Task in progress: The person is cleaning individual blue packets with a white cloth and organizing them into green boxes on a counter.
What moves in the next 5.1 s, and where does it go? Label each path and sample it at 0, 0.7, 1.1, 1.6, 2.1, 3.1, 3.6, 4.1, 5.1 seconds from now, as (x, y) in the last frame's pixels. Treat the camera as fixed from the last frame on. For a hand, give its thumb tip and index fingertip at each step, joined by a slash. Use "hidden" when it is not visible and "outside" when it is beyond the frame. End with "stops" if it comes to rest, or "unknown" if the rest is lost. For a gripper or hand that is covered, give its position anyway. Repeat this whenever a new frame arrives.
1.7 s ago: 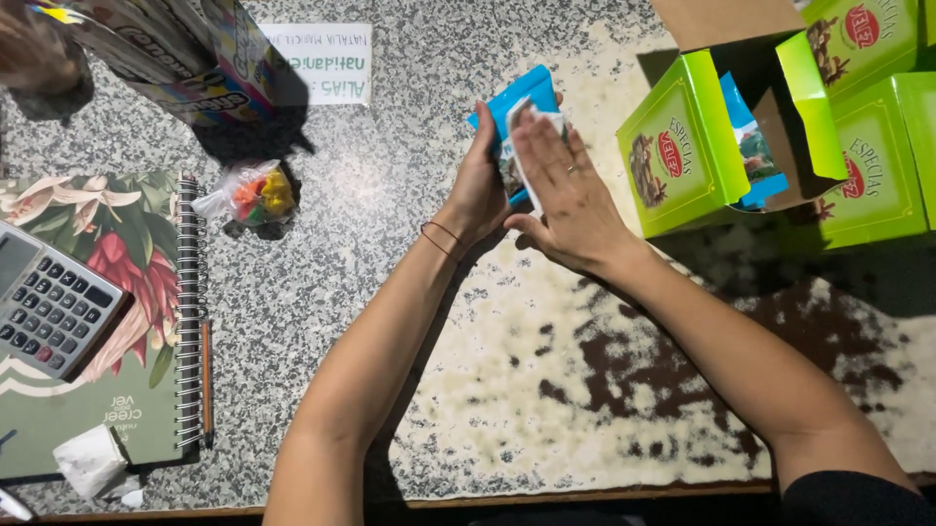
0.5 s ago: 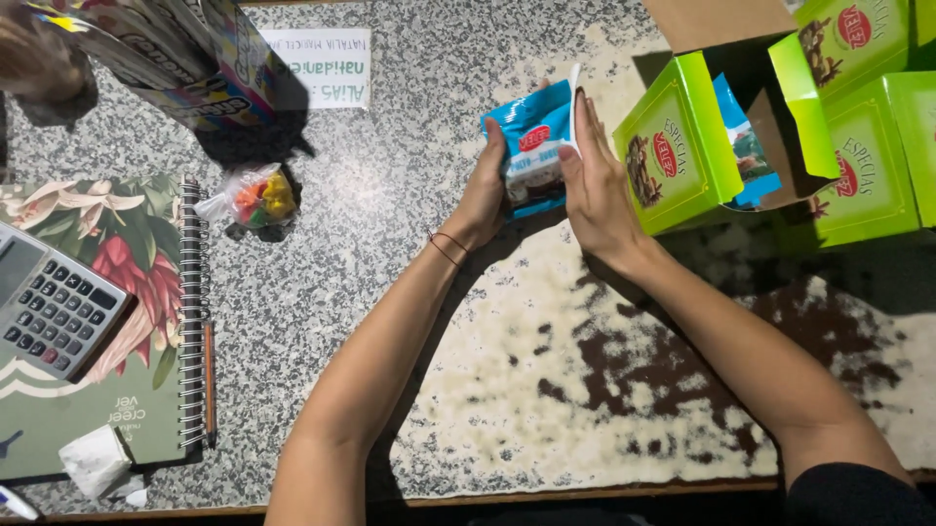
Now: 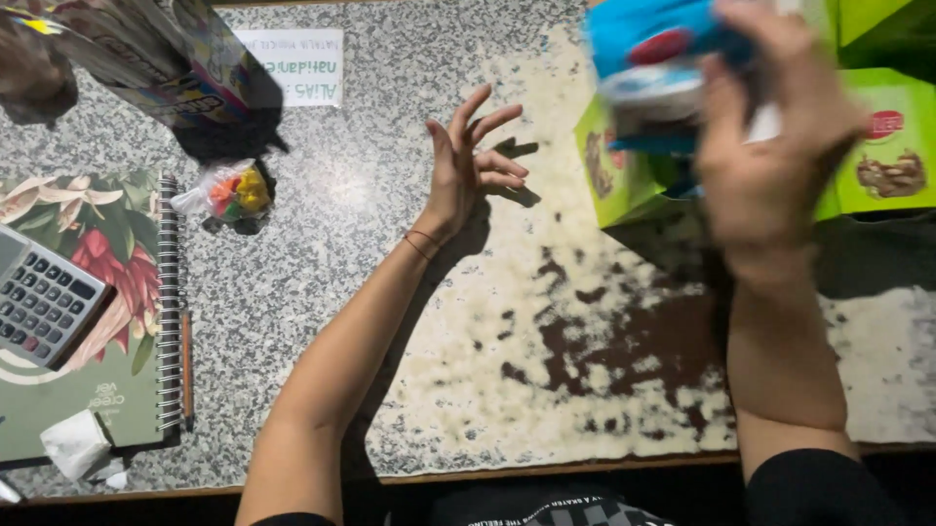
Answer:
blue packet: (670, 73) (671, 118) (691, 154) hidden hidden hidden hidden hidden hidden
white cloth: (763, 120) (698, 53) (725, 73) (844, 95) (793, 113) (434, 69) (313, 120) (209, 132) (529, 124)
green Velez box: (643, 164) (643, 164) (678, 139) (705, 113) (675, 121) (368, 88) (259, 124) (165, 138) (200, 157)
clear bag of colorful candy: (231, 191) (231, 191) (231, 191) (231, 191) (231, 191) (231, 191) (115, 171) (68, 119) (158, 136)
left hand: (432, 128)/(489, 89) (546, 63)/(532, 44) outside (712, 185)/(736, 141) (679, 210)/(708, 171) (324, 184)/(291, 152) (125, 174)/(94, 149) (82, 108)/(55, 96) (753, 99)/outside
right hand: (706, 47)/(736, 8) (701, 119)/(680, 112) (743, 140)/(694, 112) (785, 156)/(803, 132) (759, 151)/(771, 145) (389, 101)/(417, 42) (300, 163)/(305, 98) (168, 176)/(206, 125) (589, 216)/(589, 190)

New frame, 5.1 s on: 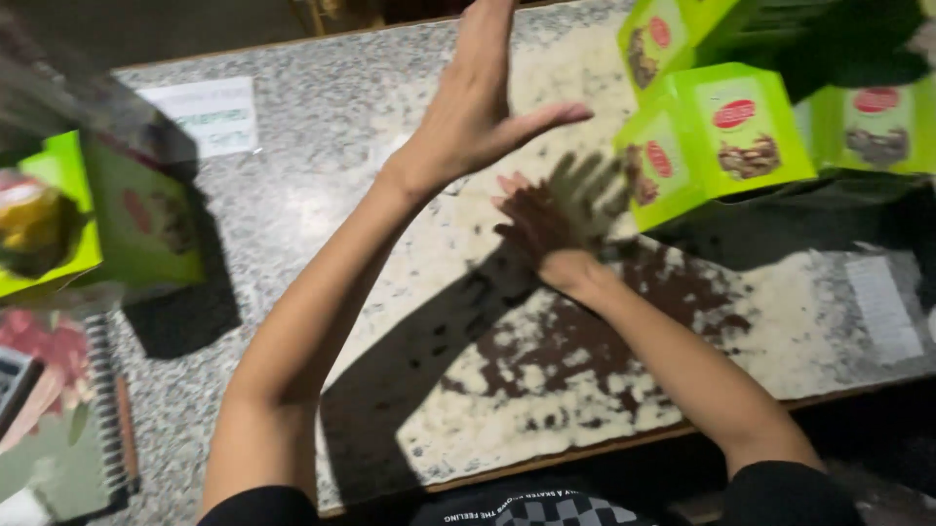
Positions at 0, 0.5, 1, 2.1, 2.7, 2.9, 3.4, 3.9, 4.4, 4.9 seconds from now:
white cloth: (389, 152) (389, 152) (389, 152) (389, 152) (389, 152) (389, 152) (389, 152) (389, 152) (389, 152) (408, 158)
green Velez box: (768, 20) hidden hidden (519, 145) (518, 137) (516, 137) (513, 142) (518, 143) (526, 140) (530, 139)
right hand: (500, 228)/(495, 204) (477, 248)/(480, 216) (511, 241)/(489, 209) (532, 162)/(519, 111) (546, 215)/(514, 107) (555, 206)/(512, 144) (612, 133)/(524, 87) (542, 84)/(554, 17) (596, 93)/(564, 62) (563, 105)/(564, 68)

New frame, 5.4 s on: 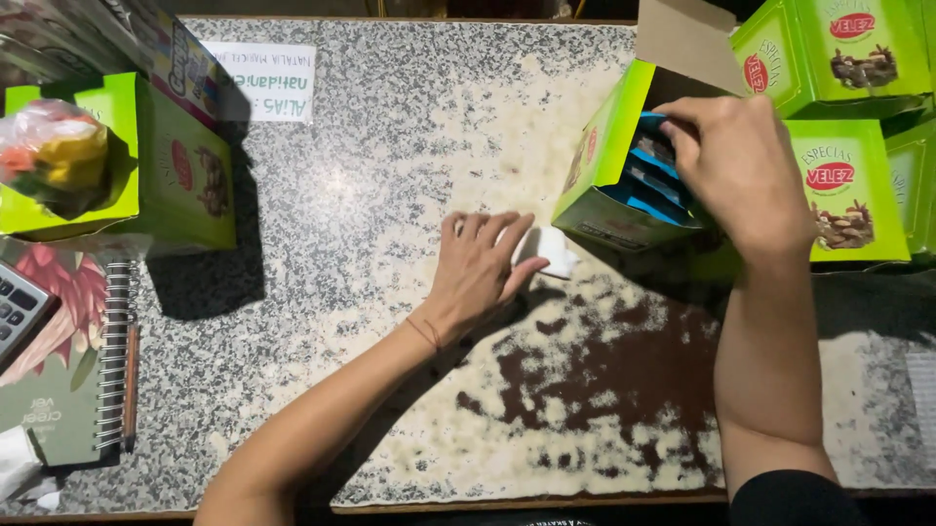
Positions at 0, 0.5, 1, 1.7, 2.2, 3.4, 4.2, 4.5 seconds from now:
white cloth: (544, 251) (506, 262) stops
blue Coco Rallado packet: (657, 129) (685, 93) (753, 78) (437, 165) (452, 162) (441, 160) (399, 120) (400, 119)
left hand: (543, 257)/(532, 215) (494, 215)/(517, 212) (504, 228)/(521, 225) (438, 170)/(455, 183) (485, 194)/(460, 169) (477, 205)/(475, 166) (465, 189)/(439, 137) (463, 187)/(440, 137)
right hand: (664, 134)/(652, 107) (719, 56)/(739, 60) (874, 80)/(843, 108) (446, 230)/(447, 219) (483, 196)/(487, 179) (493, 192)/(479, 168) (628, 151)/(632, 131) (642, 164)/(627, 127)

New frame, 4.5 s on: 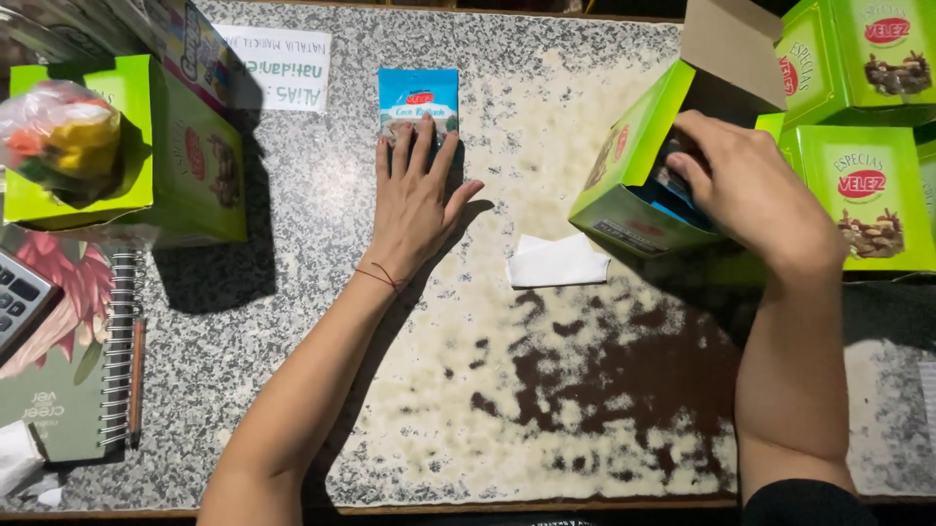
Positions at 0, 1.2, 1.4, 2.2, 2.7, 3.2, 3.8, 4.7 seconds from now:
blue Coco Rallado packet: (679, 158) (504, 163) (498, 166) (497, 158) (516, 159) (526, 140) (507, 127) (502, 113)
left hand: (478, 185)/(455, 132) (479, 198)/(522, 193) (485, 197)/(493, 207) (504, 204)/(486, 144) (496, 201)/(483, 153) (470, 176)/(454, 131) (495, 192)/(457, 145) (497, 194)/(462, 144)
right hand: (667, 167)/(652, 128) (522, 206)/(520, 184) (493, 221)/(485, 192) (515, 193)/(522, 168) (521, 186)/(535, 175) (532, 182)/(536, 142) (491, 209)/(494, 178) (484, 208)/(492, 166)

